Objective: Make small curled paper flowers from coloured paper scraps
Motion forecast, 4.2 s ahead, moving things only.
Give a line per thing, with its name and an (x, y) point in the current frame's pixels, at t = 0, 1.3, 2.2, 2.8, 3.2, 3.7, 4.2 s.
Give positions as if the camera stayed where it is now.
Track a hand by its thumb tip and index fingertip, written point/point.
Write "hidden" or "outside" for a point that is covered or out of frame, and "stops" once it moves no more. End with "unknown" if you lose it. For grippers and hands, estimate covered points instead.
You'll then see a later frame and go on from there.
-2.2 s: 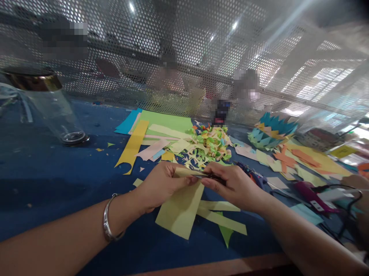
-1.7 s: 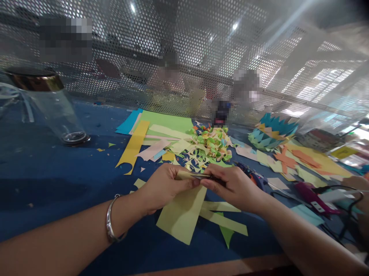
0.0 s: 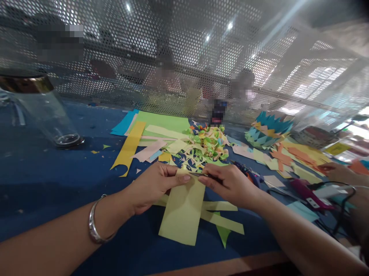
pale yellow paper sheet: (183, 209) (188, 215) (182, 217) (191, 215) (192, 216) (192, 218) (191, 220)
left hand: (194, 177)/(193, 186) (197, 183)/(197, 193) (195, 182)/(192, 185) (198, 181)/(194, 191) stops

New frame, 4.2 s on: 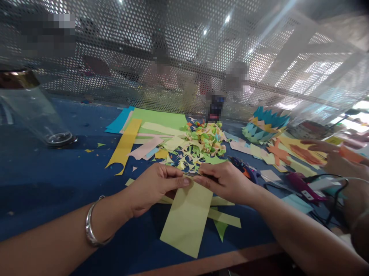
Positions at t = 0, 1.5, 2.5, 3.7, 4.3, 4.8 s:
pale yellow paper sheet: (187, 217) (146, 204) (129, 240) stops
thin pale yellow paper strip: hidden hidden (175, 177) (179, 177) (182, 175) (190, 180)
left hand: (195, 180)/(191, 190) (175, 163)/(174, 177) (167, 166)/(161, 177) (172, 169)/(166, 176) (177, 166)/(177, 171) (184, 164)/(182, 165)
right hand: (195, 180)/(210, 185) (194, 178)/(209, 181) (196, 184)/(205, 177) (191, 194)/(184, 191) (194, 191)/(186, 189) (198, 186)/(192, 184)

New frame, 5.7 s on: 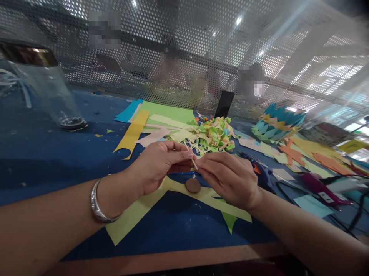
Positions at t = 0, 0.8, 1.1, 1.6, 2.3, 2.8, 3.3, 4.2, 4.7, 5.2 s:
thin pale yellow paper strip: (193, 161) (194, 161) (194, 162) (197, 164) (197, 166) (197, 168) (196, 165) (182, 142) (174, 134) (187, 154)
left hand: (198, 152)/(190, 155) (201, 167)/(198, 170) (202, 169)/(200, 175) (205, 169)/(200, 175) (202, 175)/(200, 180) (199, 175)/(199, 184) (201, 171)/(198, 159) (188, 147)/(181, 143) (181, 138)/(177, 136) (191, 158)/(189, 153)
right hand: (202, 171)/(198, 166) (198, 166)/(198, 166) (197, 166)/(199, 164) (199, 163)/(204, 161) (199, 164)/(204, 160) (201, 165)/(204, 160) (200, 165)/(204, 160) (213, 169)/(205, 169) (210, 163)/(211, 163) (210, 161)/(208, 161)

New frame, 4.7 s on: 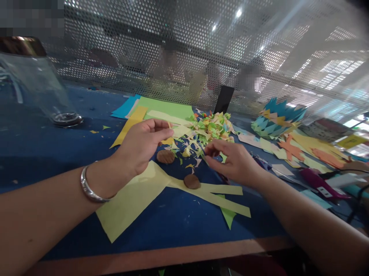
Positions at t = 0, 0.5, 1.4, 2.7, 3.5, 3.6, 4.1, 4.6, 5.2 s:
thin pale yellow paper strip: (171, 129) (185, 150) (185, 160) (188, 156) (186, 161) (186, 161) (188, 158) (187, 154) (183, 146)
thin curling rod: (203, 153) (198, 152) (198, 156) (199, 156) (199, 157) (199, 158) (198, 159) (198, 158) (198, 153)
left hand: (178, 133)/(174, 131) (189, 153)/(186, 149) (191, 145)/(185, 162) (191, 155)/(189, 161) (193, 153)/(189, 161) (193, 155)/(190, 161) (190, 163)/(188, 156) (187, 163)/(190, 150) (187, 150)/(185, 142)
right hand: (209, 159)/(209, 159) (208, 156)/(206, 157) (210, 160)/(206, 161) (209, 159)/(210, 164) (210, 162)/(210, 166) (210, 162)/(210, 166) (208, 164)/(208, 167) (209, 161)/(210, 165) (210, 159)/(212, 164)

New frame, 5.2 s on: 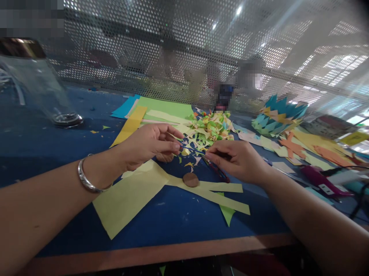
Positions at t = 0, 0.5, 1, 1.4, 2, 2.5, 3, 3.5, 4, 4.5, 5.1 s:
thin pale yellow paper strip: (181, 144) (178, 140) (187, 150) (193, 157) (193, 157) (194, 159) (193, 152) (193, 152) (196, 156) (197, 156) (201, 151)
thin curling rod: (197, 151) (206, 161) hidden hidden hidden hidden hidden hidden hidden hidden hidden
left hand: (185, 148)/(183, 140) (178, 141)/(176, 132) (190, 154)/(184, 138) (196, 160)/(190, 141) (197, 159)/(190, 140) (201, 163)/(189, 147) (193, 154)/(191, 151) (198, 158)/(193, 151) (204, 161)/(196, 152) (198, 159)/(196, 151) (199, 153)/(196, 144)
right hand: (208, 157)/(210, 162) (207, 169)/(217, 174) (201, 160)/(201, 161) (198, 160)/(195, 161) (197, 161)/(195, 160) (198, 162)/(194, 162) (203, 157)/(199, 158) (201, 157)/(198, 157) (201, 159)/(200, 162) (202, 157)/(200, 161) (207, 153)/(205, 157)

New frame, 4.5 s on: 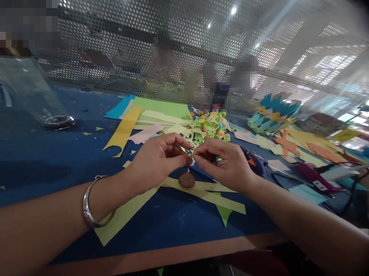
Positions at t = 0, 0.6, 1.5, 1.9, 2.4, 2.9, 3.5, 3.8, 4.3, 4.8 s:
thin pale yellow paper strip: (192, 157) (197, 152) (203, 148) (201, 143) hidden hidden hidden hidden hidden hidden
small yellow paper flower: hidden hidden (186, 148) (191, 147) (193, 148) (198, 148) (204, 144) (205, 143) (202, 145) (201, 144)
left hand: (193, 160)/(191, 152) (194, 154)/(191, 145) (186, 151)/(190, 149) (191, 148)/(195, 145) (189, 151)/(203, 132) (195, 154)/(207, 134) (205, 146)/(203, 131) (204, 143)/(202, 134) (205, 150)/(201, 147) (198, 146)/(197, 146)
right hand: (197, 158)/(195, 162) (202, 154)/(200, 157) (207, 152)/(206, 156) (201, 145)/(203, 151) (196, 150)/(197, 151) (204, 149)/(201, 149) (206, 144)/(205, 147) (207, 144)/(207, 145) (206, 146)/(204, 148) (208, 149)/(204, 147)

